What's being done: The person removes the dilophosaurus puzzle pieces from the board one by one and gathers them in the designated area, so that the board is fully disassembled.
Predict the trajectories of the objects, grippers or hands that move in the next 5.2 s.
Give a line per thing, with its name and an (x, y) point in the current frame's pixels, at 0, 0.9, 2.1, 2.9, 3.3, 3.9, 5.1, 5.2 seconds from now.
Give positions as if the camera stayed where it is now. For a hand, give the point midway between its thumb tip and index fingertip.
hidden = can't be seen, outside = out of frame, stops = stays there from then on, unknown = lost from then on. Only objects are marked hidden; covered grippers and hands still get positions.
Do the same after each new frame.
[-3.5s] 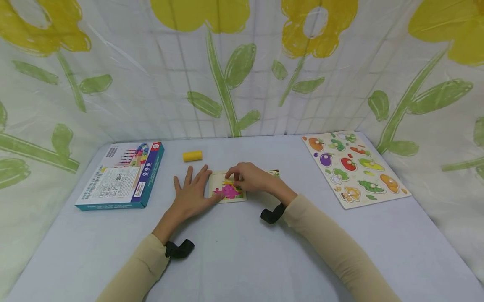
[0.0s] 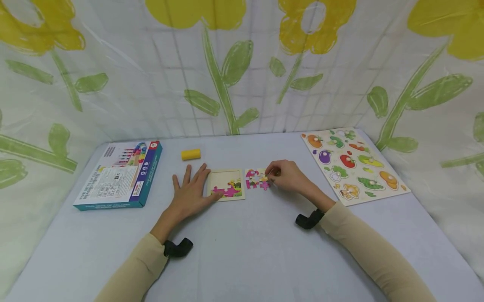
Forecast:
yellow and green jigsaw piece: (236, 183) (236, 183) (236, 183) (236, 183) (237, 183) (237, 182) (252, 177) (257, 177)
right hand: (264, 177) (265, 187) (262, 183) (236, 184) (235, 185) (235, 182) (251, 174) (256, 174)

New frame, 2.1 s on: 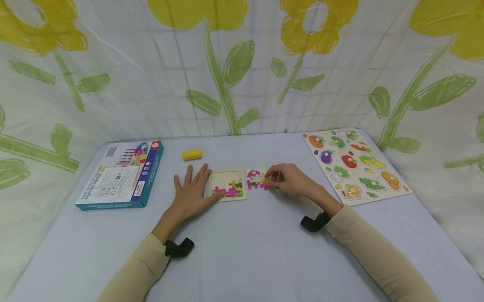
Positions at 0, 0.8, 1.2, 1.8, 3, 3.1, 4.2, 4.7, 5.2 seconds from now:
yellow and green jigsaw piece: (237, 183) (237, 183) (238, 184) (238, 182) (254, 177) (258, 177) (277, 179) stops
right hand: (263, 183) (237, 184) (236, 185) (237, 182) (252, 174) (257, 174) (278, 179) stops

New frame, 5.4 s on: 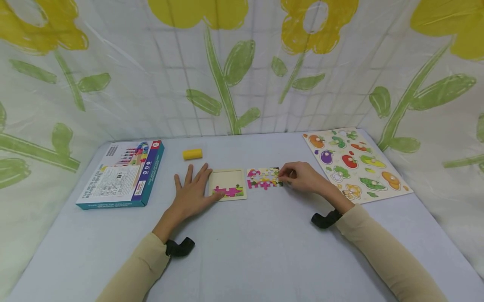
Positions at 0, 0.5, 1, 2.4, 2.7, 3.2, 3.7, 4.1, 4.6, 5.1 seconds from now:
pink corner jigsaw piece with green edge: (218, 190) (218, 190) (218, 190) (218, 190) (218, 192) (218, 191) (219, 191) (223, 186) (247, 186) (256, 193)
right hand: (276, 180) (277, 183) (273, 183) (219, 190) (219, 190) (217, 189) (215, 187) (219, 182) (243, 182) (254, 189)

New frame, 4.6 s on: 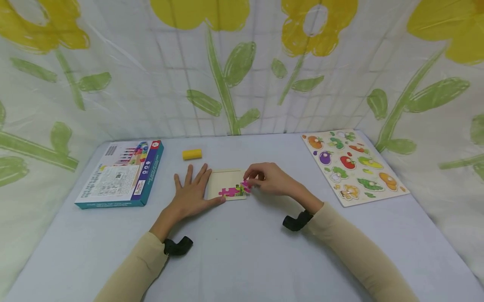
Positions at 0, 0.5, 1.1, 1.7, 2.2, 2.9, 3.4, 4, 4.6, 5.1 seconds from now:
pink corner jigsaw piece with green edge: (247, 185) (256, 193) stops
mostly pink jigsaw piece: (228, 192) (228, 192) (228, 192) (228, 192) (228, 192) (228, 192) (228, 192) (227, 192) (232, 190) (253, 188)
right hand: (243, 182) (254, 189) (251, 190) (251, 191) (246, 189) (229, 193) (230, 193) (229, 191) (233, 189) (253, 188)

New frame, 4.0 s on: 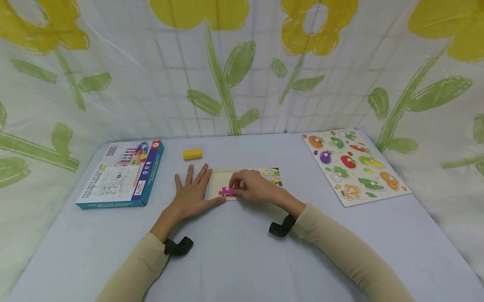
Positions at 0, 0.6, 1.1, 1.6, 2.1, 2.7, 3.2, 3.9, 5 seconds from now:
mostly pink jigsaw piece: (228, 192) (233, 190) (253, 188) (266, 190) (269, 192) (267, 193) (267, 193) (266, 193) hidden
right hand: (229, 191) (233, 189) (254, 188) (267, 191) (269, 193) (267, 193) (267, 192) (266, 197) (245, 191)

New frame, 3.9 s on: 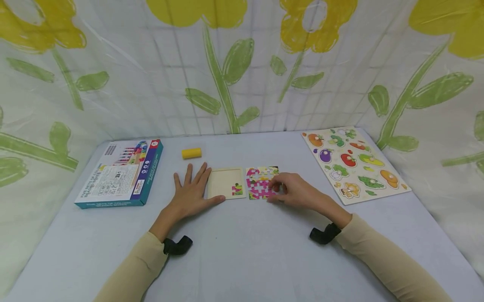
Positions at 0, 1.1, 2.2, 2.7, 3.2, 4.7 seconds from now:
green and pink corner jigsaw piece: (237, 190) (237, 190) (238, 190) (238, 189) (237, 188) (281, 190)
right hand: (266, 195) (245, 190) (234, 186) (234, 185) (236, 184) (279, 188)

